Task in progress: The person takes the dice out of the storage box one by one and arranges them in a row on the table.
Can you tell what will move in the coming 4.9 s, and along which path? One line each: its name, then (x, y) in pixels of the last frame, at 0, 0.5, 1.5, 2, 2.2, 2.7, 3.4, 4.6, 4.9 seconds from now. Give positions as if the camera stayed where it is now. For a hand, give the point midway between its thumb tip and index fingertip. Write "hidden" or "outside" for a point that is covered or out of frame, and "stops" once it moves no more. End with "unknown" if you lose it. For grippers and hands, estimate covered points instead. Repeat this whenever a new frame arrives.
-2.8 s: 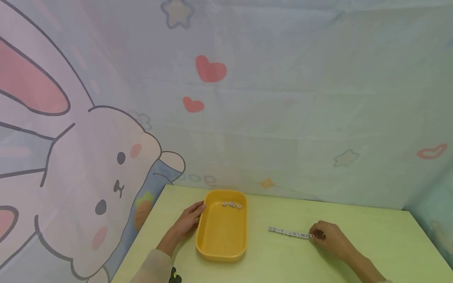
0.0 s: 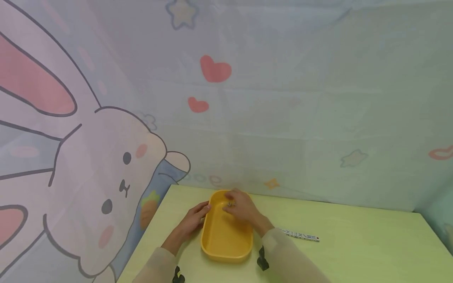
small white die: hidden hidden hidden (228, 215) (228, 215) (236, 215) (250, 214) (323, 237) (323, 239)
right hand: (223, 198) (224, 202) (228, 209) (227, 211) (227, 211) (223, 206) (246, 210) (314, 231) (315, 233)

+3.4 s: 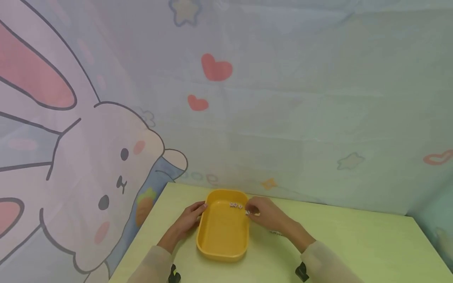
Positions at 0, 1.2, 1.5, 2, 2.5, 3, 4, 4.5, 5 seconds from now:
small white die: (247, 212) (317, 234) (317, 237) stops
right hand: (243, 209) (308, 229) (309, 231) (307, 234) (306, 235) (297, 227) (233, 204) (227, 199) (228, 202)

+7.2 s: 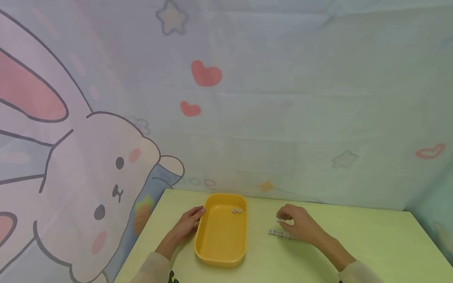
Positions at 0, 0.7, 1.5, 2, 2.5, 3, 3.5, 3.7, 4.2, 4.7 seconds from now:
small white die: (280, 219) (319, 236) (319, 240) (319, 240) (319, 242) stops
right hand: (273, 217) (310, 231) (311, 235) (310, 235) (300, 228) (256, 217) (230, 207) (229, 205) (228, 208) (230, 211)

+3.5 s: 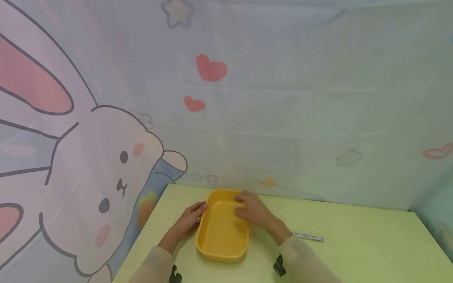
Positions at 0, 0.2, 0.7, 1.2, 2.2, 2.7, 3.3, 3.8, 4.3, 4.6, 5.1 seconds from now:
small white die: (236, 207) hidden hidden hidden hidden hidden hidden (268, 209) (309, 224) (322, 234) (325, 240)
right hand: (233, 202) (232, 200) (231, 203) (233, 206) (233, 208) (231, 208) (234, 203) (263, 207) (301, 221) (313, 229) (317, 234)

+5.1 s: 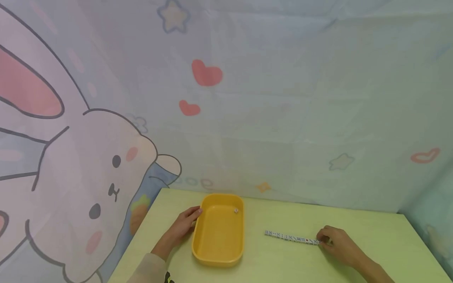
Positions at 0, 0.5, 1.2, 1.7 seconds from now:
right hand: (311, 237) (309, 237) (283, 227) (249, 213)

